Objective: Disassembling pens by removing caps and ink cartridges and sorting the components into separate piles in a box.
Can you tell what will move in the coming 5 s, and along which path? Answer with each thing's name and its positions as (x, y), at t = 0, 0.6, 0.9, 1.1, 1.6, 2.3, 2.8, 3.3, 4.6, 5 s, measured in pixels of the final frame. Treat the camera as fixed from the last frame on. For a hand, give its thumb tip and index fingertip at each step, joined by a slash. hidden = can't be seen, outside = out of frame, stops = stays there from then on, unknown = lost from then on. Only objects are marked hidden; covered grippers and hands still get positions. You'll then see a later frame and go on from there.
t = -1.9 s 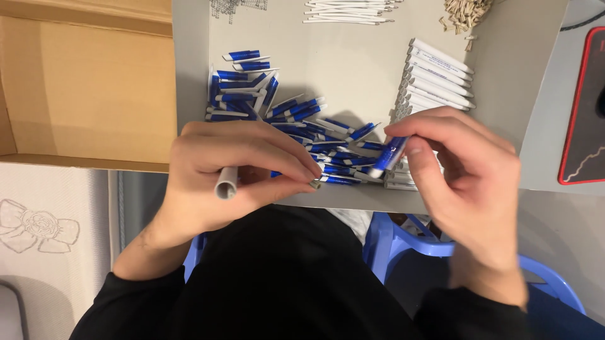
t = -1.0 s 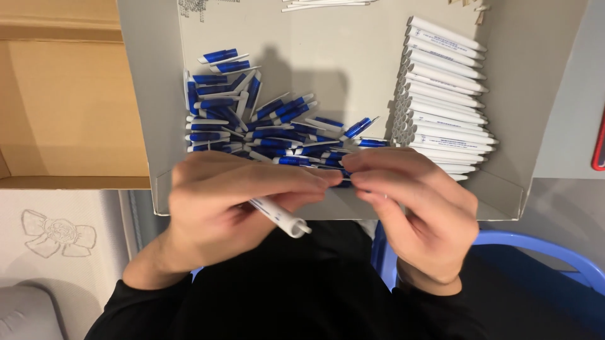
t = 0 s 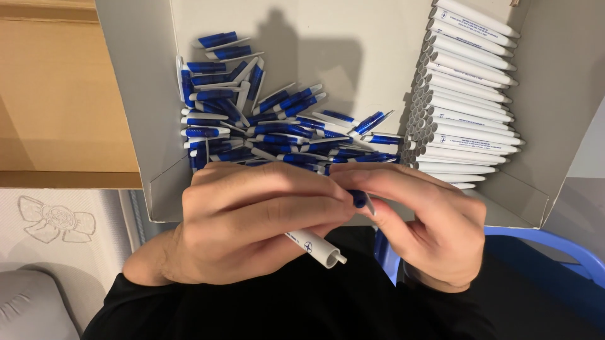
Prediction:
white pen barrel: (308, 243) (323, 236) (329, 241) (325, 234) (329, 230) (315, 161) (312, 176) (312, 171) (303, 166) (313, 168)
blue pen cap with white clip: (360, 199) (359, 211) (362, 206) (359, 207) (364, 203) (392, 155) (378, 172) (374, 165) (368, 170) (365, 171)
left hand: (342, 219)/(350, 205) (353, 216)/(348, 202) (342, 199)/(355, 198) (347, 202)/(351, 199) (342, 192)/(353, 195) (312, 165)/(312, 158) (312, 181)/(320, 169) (311, 176)/(317, 166) (306, 167)/(311, 161) (308, 170)/(315, 166)
right hand: (367, 202)/(354, 181) (360, 209)/(353, 193) (359, 202)/(355, 186) (356, 205)/(353, 189) (361, 197)/(360, 185) (400, 162)/(387, 133) (369, 172)/(362, 157) (373, 171)/(368, 133) (358, 176)/(353, 157) (353, 178)/(345, 157)

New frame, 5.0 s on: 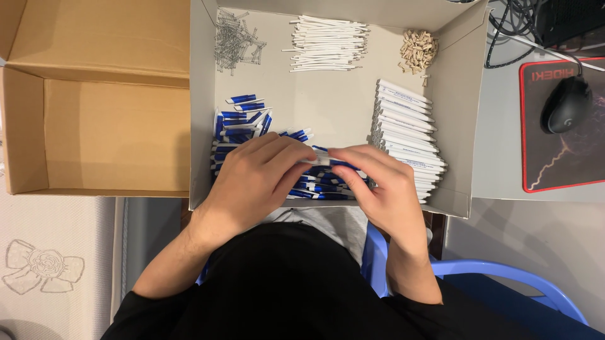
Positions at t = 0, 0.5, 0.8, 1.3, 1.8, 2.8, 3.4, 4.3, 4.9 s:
white pen barrel: (310, 160) (313, 170) (309, 162) (312, 161) (312, 161) (319, 173) (319, 170) (316, 178) (315, 174)
blue pen cap with white clip: (342, 163) (339, 172) (334, 162) (337, 161) (338, 161) (334, 176) (339, 172) (334, 179) (338, 174)
left hand: (307, 160)/(312, 158) (320, 174)/(325, 161) (311, 165)/(319, 158) (311, 165)/(322, 155) (311, 167)/(322, 151) (319, 177)/(332, 164) (315, 176)/(328, 164) (316, 182)/(330, 167) (318, 179)/(325, 172)
right hand: (335, 168)/(330, 156) (341, 169)/(341, 170) (332, 174)/(331, 159) (334, 168)/(333, 155) (332, 165)/(332, 162) (340, 164)/(338, 185) (330, 173)/(331, 167) (333, 169)/(328, 172) (334, 174)/(329, 174)

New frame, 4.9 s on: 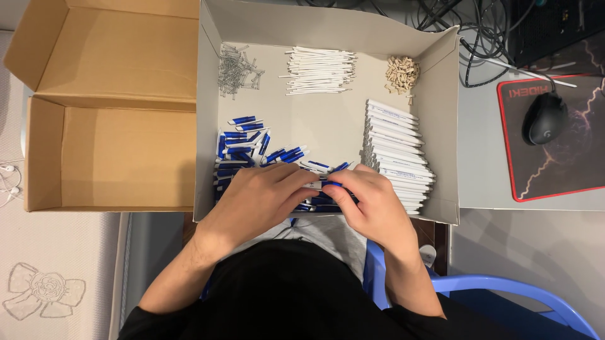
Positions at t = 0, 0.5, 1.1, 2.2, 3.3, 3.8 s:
white pen barrel: (310, 184) (302, 181) (151, 115) hidden hidden hidden
left hand: (313, 189)/(320, 182) (301, 187)/(312, 178) (155, 130)/(150, 123) (184, 106)/(184, 104) (281, 84)/(286, 93) (325, 137)/(321, 144)
right hand: (328, 184)/(324, 185) (339, 180)/(329, 180) (332, 179)/(328, 186) (324, 181)/(326, 185) (324, 181)/(330, 186) (348, 161)/(343, 139)

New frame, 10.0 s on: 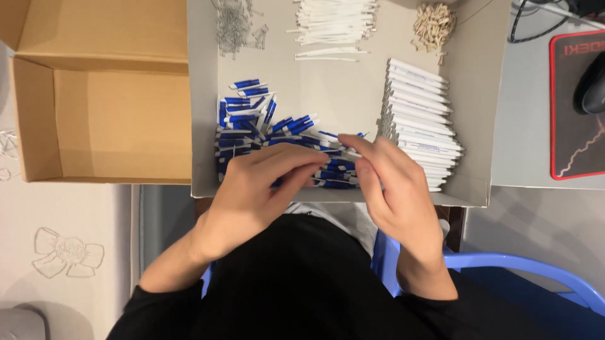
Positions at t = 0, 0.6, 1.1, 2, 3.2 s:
thin white ink cartridge: (352, 153) (337, 160) (334, 159) (335, 160) (329, 179)
left hand: (313, 169)/(325, 160) (303, 158)/(307, 156) (308, 161)/(312, 155) (301, 160)/(306, 158) (318, 178)/(323, 175)
right hand: (363, 160)/(344, 142) (349, 160)/(344, 163) (344, 160)/(337, 158) (347, 159)/(339, 158) (336, 172)/(338, 176)

